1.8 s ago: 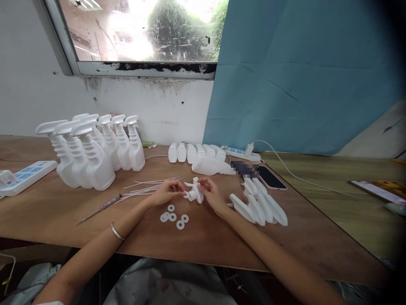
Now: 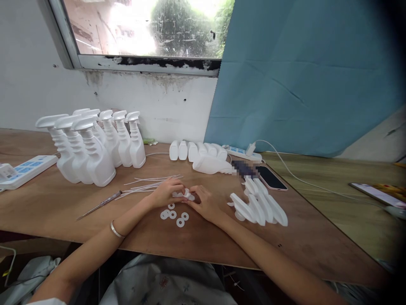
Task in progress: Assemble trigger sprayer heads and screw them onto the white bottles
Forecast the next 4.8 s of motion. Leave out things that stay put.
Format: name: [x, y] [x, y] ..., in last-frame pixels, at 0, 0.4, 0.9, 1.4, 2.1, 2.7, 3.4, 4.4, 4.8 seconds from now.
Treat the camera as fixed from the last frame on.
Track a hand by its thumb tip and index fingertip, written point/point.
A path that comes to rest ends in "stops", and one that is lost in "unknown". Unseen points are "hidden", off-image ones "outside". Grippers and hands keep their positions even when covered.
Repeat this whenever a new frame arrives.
thin white dip tube: hidden hidden hidden hidden hidden hidden [163, 162] [153, 166] [155, 161]
left hand: [187, 200]/[184, 197] [187, 200]/[185, 197] [187, 198]/[184, 198] [187, 199]/[186, 194] [177, 187]/[179, 185] [164, 184]/[162, 185] [165, 171]/[164, 163] [167, 192]/[166, 189] [179, 183]/[174, 182]

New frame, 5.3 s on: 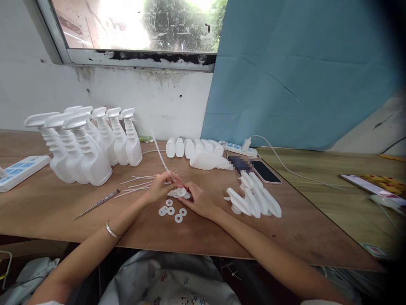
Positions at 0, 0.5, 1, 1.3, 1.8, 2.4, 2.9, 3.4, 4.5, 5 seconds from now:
white trigger sprayer head: [180, 193] [182, 193] [184, 195] [184, 192] [182, 192] [191, 188] [193, 192] [205, 182] [209, 179] [208, 179]
white plastic bottle: [207, 161] [207, 161] [207, 161] [207, 161] [207, 161] [207, 161] [210, 163] [133, 148] [125, 148] [126, 150]
thin white dip tube: [160, 155] [177, 164] [193, 173] [195, 173] [184, 164] [170, 159] [146, 165] [182, 156] [178, 150] [178, 152]
left hand: [181, 185]/[179, 182] [183, 186]/[181, 187] [185, 188]/[185, 190] [185, 185]/[184, 187] [185, 185]/[184, 184] [190, 162]/[190, 150] [203, 166]/[202, 154] [111, 148]/[114, 147] [102, 154]/[104, 153] [103, 154]/[104, 152]
right hand: [182, 198]/[181, 189] [182, 198]/[182, 189] [181, 198]/[184, 193] [181, 195]/[183, 190] [180, 197]/[181, 186] [190, 193]/[194, 184] [190, 198]/[194, 187] [201, 185]/[208, 176] [204, 181]/[211, 173] [203, 181]/[209, 174]

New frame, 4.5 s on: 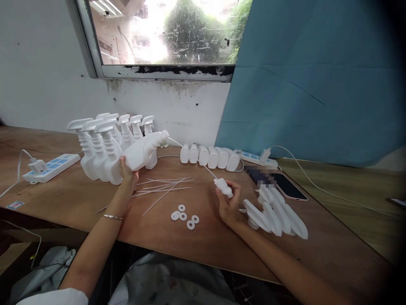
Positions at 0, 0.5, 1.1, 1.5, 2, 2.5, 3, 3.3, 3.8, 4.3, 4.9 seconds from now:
white trigger sprayer head: [224, 187] [223, 188] [225, 186] [229, 185] [210, 193] [211, 196] [214, 198] [212, 199] stops
white plastic bottle: [143, 152] [144, 154] [145, 155] [149, 158] [171, 172] stops
thin white dip tube: [193, 157] [194, 158] [196, 158] [215, 166] hidden hidden hidden hidden hidden hidden hidden
left hand: [124, 156]/[125, 155] [125, 156]/[126, 154] [127, 156]/[127, 156] [129, 156]/[131, 158] [153, 160]/[153, 160] [155, 160]/[155, 160] stops
right hand: [219, 189]/[226, 182] [218, 189]/[224, 182] [220, 188]/[227, 182] [223, 186]/[231, 181] [208, 195]/[208, 187] [208, 191]/[207, 191] [208, 191]/[213, 184] [205, 193]/[208, 188] [205, 191]/[208, 189] [204, 191]/[205, 192] [207, 189]/[204, 191]

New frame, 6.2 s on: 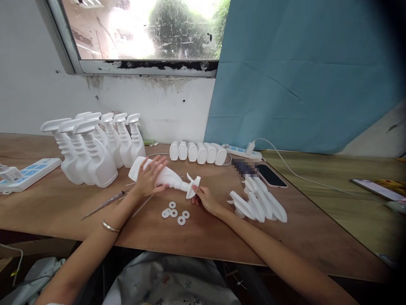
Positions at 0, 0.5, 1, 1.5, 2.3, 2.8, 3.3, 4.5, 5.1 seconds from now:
white trigger sprayer head: [193, 186] [189, 191] [121, 140] [110, 126] stops
white plastic bottle: [155, 174] [145, 173] [118, 170] [120, 164] stops
white plastic bottle: [174, 152] [174, 152] [174, 152] [174, 152] [174, 152] [174, 152] [174, 152] [174, 151] [162, 156]
bunch of thin white tubes: [151, 189] [151, 189] [151, 189] [151, 189] [151, 189] [162, 179] [175, 182] [180, 183] [180, 183]
left hand: [167, 184]/[168, 163] [176, 185]/[184, 182] [128, 150]/[123, 143] [119, 157]/[103, 142] [145, 171]/[141, 162] [170, 182]/[169, 173] [184, 183]/[185, 180] [174, 151]/[169, 146] [160, 160]/[155, 155]
right hand: [193, 185]/[193, 198] [190, 190]/[189, 203] [193, 188]/[186, 192] [191, 190]/[186, 193] [179, 224]/[169, 207] [159, 215]/[159, 206] [181, 205]/[178, 206] [182, 202]/[186, 206] [182, 203]/[186, 206]

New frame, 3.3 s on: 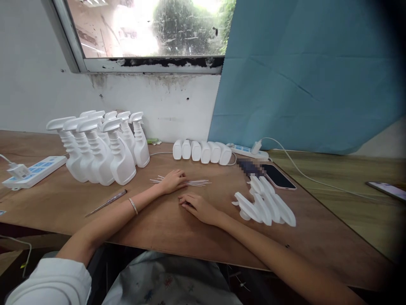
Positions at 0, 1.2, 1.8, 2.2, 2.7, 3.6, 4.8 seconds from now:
white plastic bottle: [177, 151] [177, 150] [165, 155] [165, 156] [176, 155] stops
white trigger sprayer head: [247, 208] [247, 208] [247, 208] [247, 208] [247, 208] [243, 198] [187, 187]
left hand: [188, 183]/[188, 180] [178, 150]/[172, 144] [163, 159]/[158, 154] [162, 171]/[161, 162] [169, 177]/[169, 164] [241, 198]/[236, 191] [184, 180]/[184, 189]
right hand: [184, 205]/[181, 206] [185, 203]/[189, 206] [185, 203]/[189, 206] [185, 202]/[189, 206] [185, 203]/[189, 206] [190, 201]/[183, 201] [194, 187]/[194, 189]

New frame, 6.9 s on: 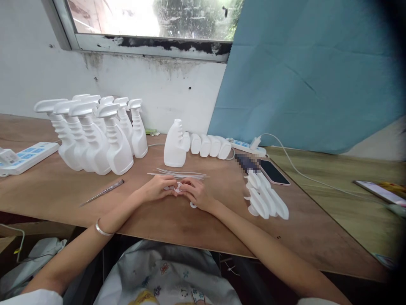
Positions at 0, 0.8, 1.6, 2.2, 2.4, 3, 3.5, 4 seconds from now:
thin white dip tube: hidden [182, 174] [193, 166] [205, 166] [207, 166] [209, 165] [187, 162] [186, 161]
right hand: [182, 192]/[179, 190] [198, 177]/[193, 171] [199, 174]/[198, 174] [186, 182]/[186, 183] [186, 182]/[186, 183] [186, 183]/[185, 184] [182, 180]/[181, 182] [183, 181]/[181, 182]

